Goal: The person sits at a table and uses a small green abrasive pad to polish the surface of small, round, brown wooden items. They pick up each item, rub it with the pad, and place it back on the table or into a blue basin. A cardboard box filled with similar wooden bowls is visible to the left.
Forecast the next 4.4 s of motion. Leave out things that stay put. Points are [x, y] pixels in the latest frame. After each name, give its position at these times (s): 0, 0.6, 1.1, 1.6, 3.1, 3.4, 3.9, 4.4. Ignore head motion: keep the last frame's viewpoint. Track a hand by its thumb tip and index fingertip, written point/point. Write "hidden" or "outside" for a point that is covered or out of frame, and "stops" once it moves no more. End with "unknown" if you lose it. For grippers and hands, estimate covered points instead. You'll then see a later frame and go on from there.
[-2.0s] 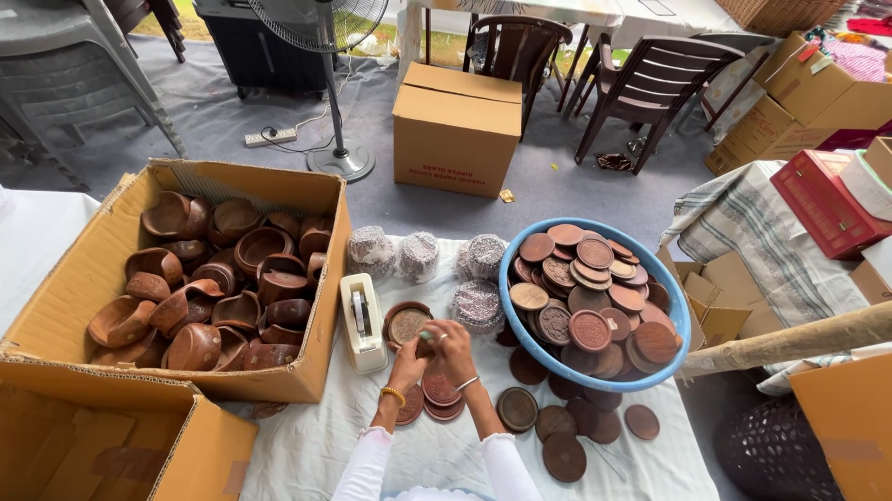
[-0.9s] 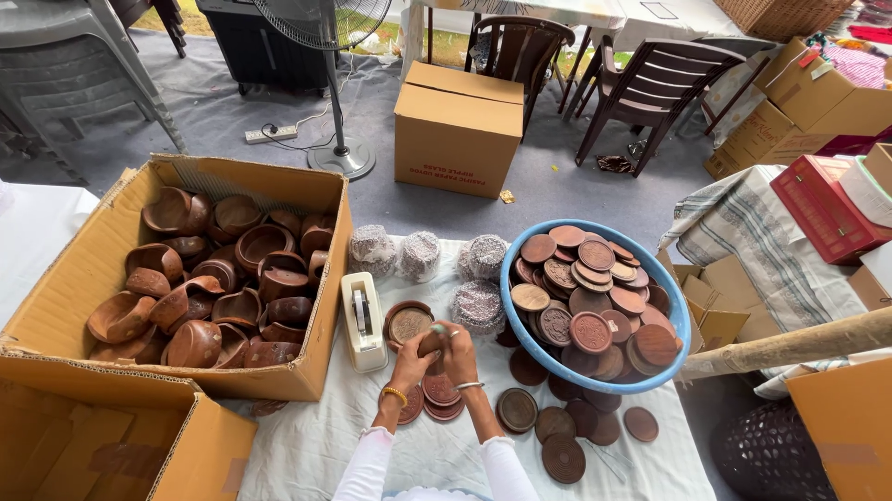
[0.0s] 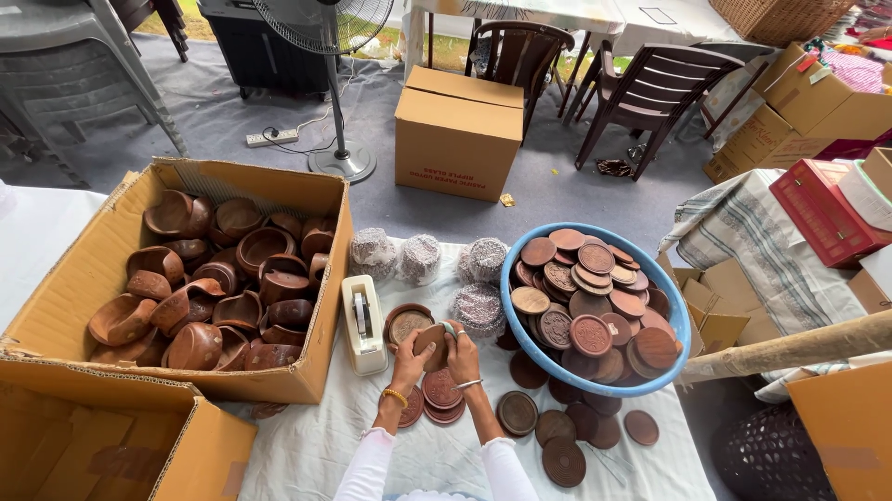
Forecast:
small green abrasive pad: [449, 330] [433, 338] [433, 337] [428, 349] [422, 359] [434, 336] stops
left hand: [435, 344]/[430, 332] [434, 347]/[434, 335] [433, 349]/[432, 336] [410, 326]/[431, 321] [393, 324]/[433, 322] [402, 324]/[438, 322] [405, 325]/[438, 322] [425, 335]/[439, 333]
right hand: [449, 332]/[449, 319] [438, 344]/[429, 327] [436, 344]/[424, 325] [434, 337]/[425, 329] [420, 362]/[413, 344] [437, 344]/[433, 327] stops

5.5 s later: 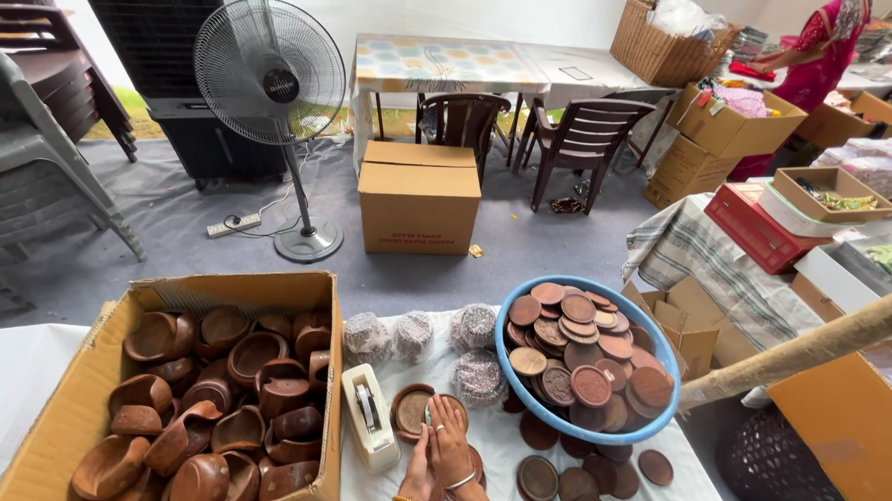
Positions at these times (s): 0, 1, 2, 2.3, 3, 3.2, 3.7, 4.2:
small green abrasive pad: [429, 416] [437, 428] [452, 445] [434, 443] [432, 447] [453, 447] [443, 458] [435, 453]
light brown wooden coaster: [446, 416] [434, 452] [449, 457] [434, 458] [443, 440] [442, 448] [438, 445] [438, 439]
left hand: [423, 425]/[443, 419] [420, 432]/[425, 425] [432, 435]/[436, 435] [423, 436]/[428, 440] [420, 433]/[423, 432] [422, 436]/[430, 439] [417, 440]/[423, 439] [416, 437]/[425, 434]
right hand: [431, 427]/[432, 398] [434, 446]/[434, 423] [453, 451]/[447, 438] [439, 449]/[433, 430] [441, 460]/[433, 440] [455, 461]/[449, 441] [448, 475]/[441, 453] [446, 472]/[433, 448]

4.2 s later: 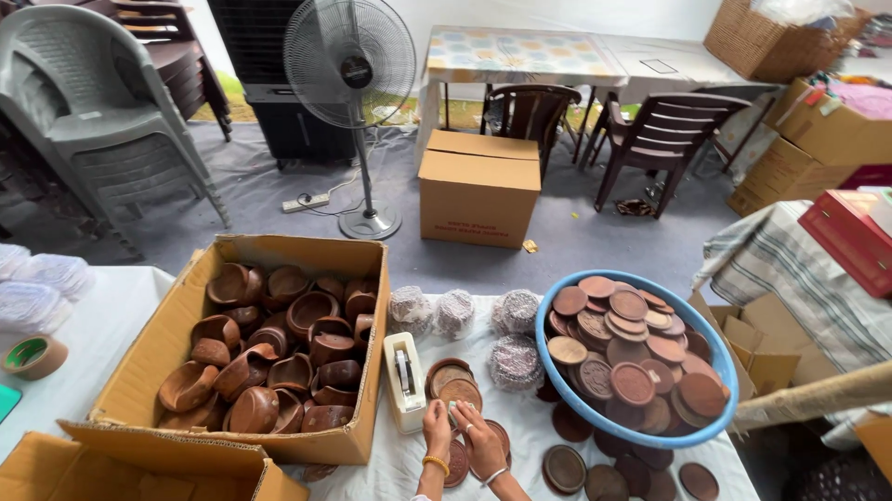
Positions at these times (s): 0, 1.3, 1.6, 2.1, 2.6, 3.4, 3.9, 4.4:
small green abrasive pad: [454, 411] [476, 387] [457, 387] [467, 390] [480, 428] [509, 432] [523, 450] [517, 453]
light brown wooden coaster: [460, 401] [463, 391] [463, 407] [471, 413] [472, 397] [454, 382] stops
reddish carved wooden coaster: [453, 463] [453, 463] [453, 463] [453, 463] [453, 463] [459, 465] [455, 461] [466, 439]
left hand: [440, 398]/[449, 397] [444, 395]/[449, 391] [458, 407]/[462, 396] [461, 414]/[458, 398] [463, 417]/[454, 412] [457, 453]/[430, 430] [471, 489]/[444, 438] [485, 453]/[448, 411]
right hand: [463, 429]/[453, 405] [481, 406]/[475, 379] [466, 404]/[453, 380] [468, 407]/[459, 385] [485, 406]/[482, 407] [504, 422]/[514, 411] [505, 452]/[523, 439] [504, 449]/[519, 441]

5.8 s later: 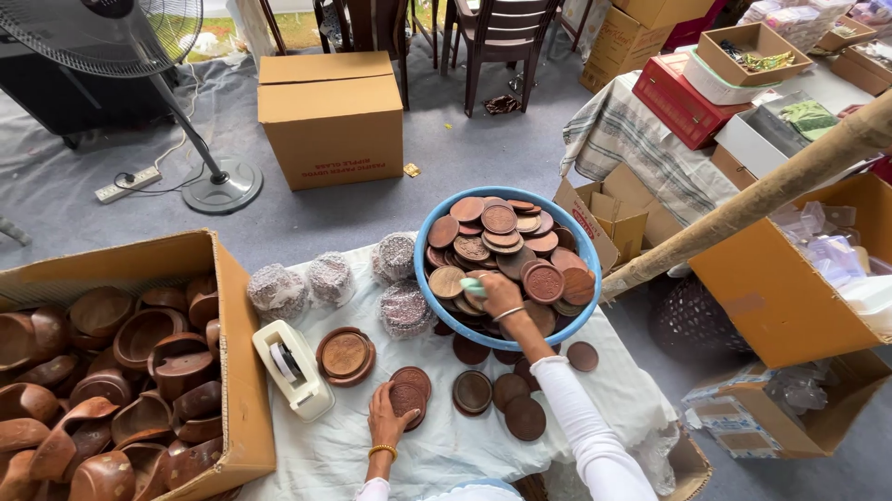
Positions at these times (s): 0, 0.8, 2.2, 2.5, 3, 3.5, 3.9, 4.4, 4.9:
small green abrasive pad: [474, 288] [530, 281] [369, 377] [356, 372] [372, 368] [359, 383] [357, 387] [360, 400] [356, 398]
dark brown wooden coaster: hidden [513, 268] [394, 372] [397, 365] [381, 395] [381, 373] [378, 380] [376, 381] [391, 392]
left hand: [418, 412]/[391, 380] [408, 403]/[386, 384] [349, 385]/[381, 373] [357, 385]/[378, 370] [368, 389]/[381, 386] [359, 391]/[366, 384] [352, 393]/[362, 390] [350, 391]/[362, 380] [372, 395]/[376, 388]
right hand: [476, 293]/[469, 274] [515, 279]/[537, 270] [367, 406]/[355, 382] [355, 392]/[349, 366] [370, 376]/[379, 359] [368, 399]/[356, 384] [363, 414]/[352, 389] [372, 434]/[355, 406] [366, 422]/[351, 396]

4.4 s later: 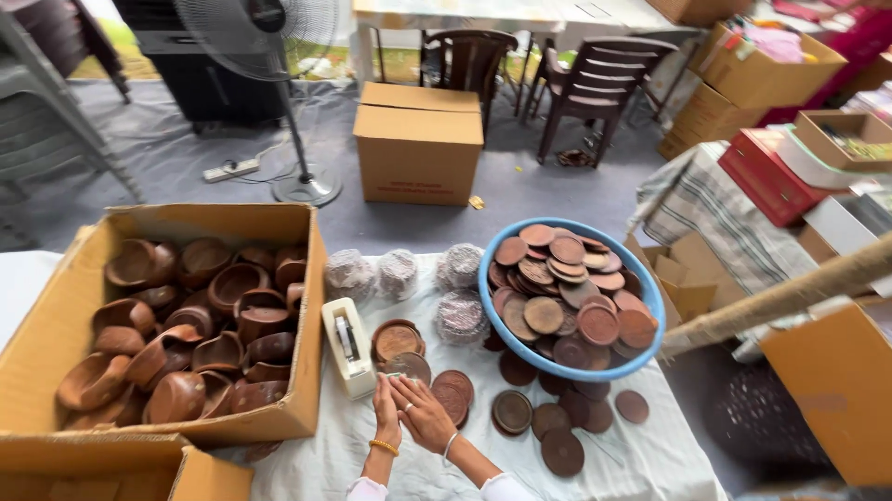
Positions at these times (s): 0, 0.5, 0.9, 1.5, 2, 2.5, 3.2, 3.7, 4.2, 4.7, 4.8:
small green abrasive pad: [394, 379] [390, 378] [390, 385] [408, 378] [405, 375] [409, 369] [421, 373] [401, 381] [437, 373] [431, 369] [409, 381]
dark brown wooden coaster: [407, 373] [420, 385] [416, 388] [410, 396] [411, 390] [413, 390] [409, 381] [414, 377] [425, 388] stops
left hand: [382, 375]/[394, 369] [402, 382]/[407, 378] [407, 387]/[409, 381] [418, 394]/[418, 382] [418, 385]/[422, 376] [421, 385]/[425, 379] [411, 380]/[412, 371] [403, 375]/[410, 371] [426, 393]/[421, 372] [426, 397]/[422, 377] [420, 400]/[419, 389]
right hand: [398, 414]/[388, 383] [394, 403]/[386, 374] [395, 412]/[384, 385] [411, 392]/[407, 366] [414, 392]/[406, 368] [414, 385]/[408, 360] [423, 385]/[423, 362] [413, 400]/[401, 379] [437, 375]/[436, 353] [437, 379]/[431, 356] [423, 393]/[405, 376]

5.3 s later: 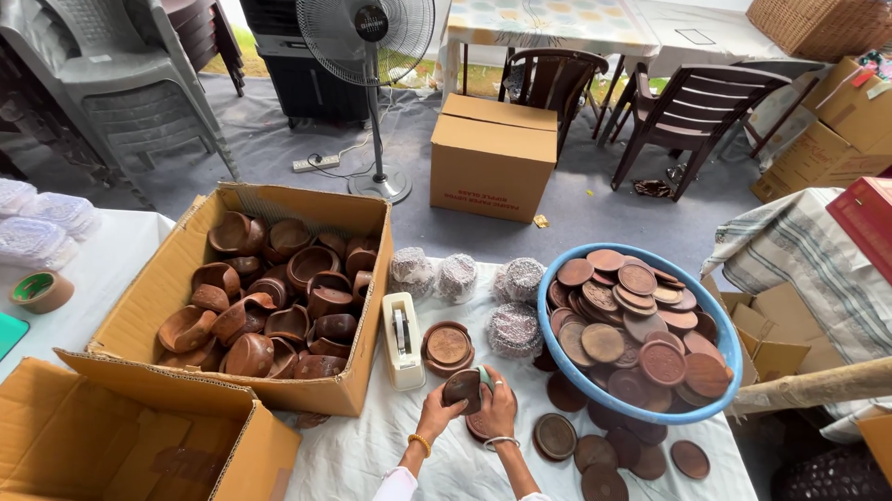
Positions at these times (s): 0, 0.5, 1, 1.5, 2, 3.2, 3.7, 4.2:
small green abrasive pad: [486, 379] [471, 370] [479, 371] [450, 381] [453, 382] [454, 382] [494, 387] [453, 378]
left hand: [465, 399]/[462, 383] [465, 403]/[461, 389] [468, 402]/[464, 384] [462, 402]/[460, 397] [467, 404]/[463, 400] [465, 407]/[463, 405] [477, 404]/[472, 390] [467, 400]/[464, 398]
right hand: [483, 384]/[485, 365] [473, 383]/[471, 359] [482, 380]/[483, 359] [460, 401]/[439, 379] [464, 404]/[446, 380] [463, 399]/[451, 376] [493, 381]/[495, 366] [459, 392]/[449, 371]

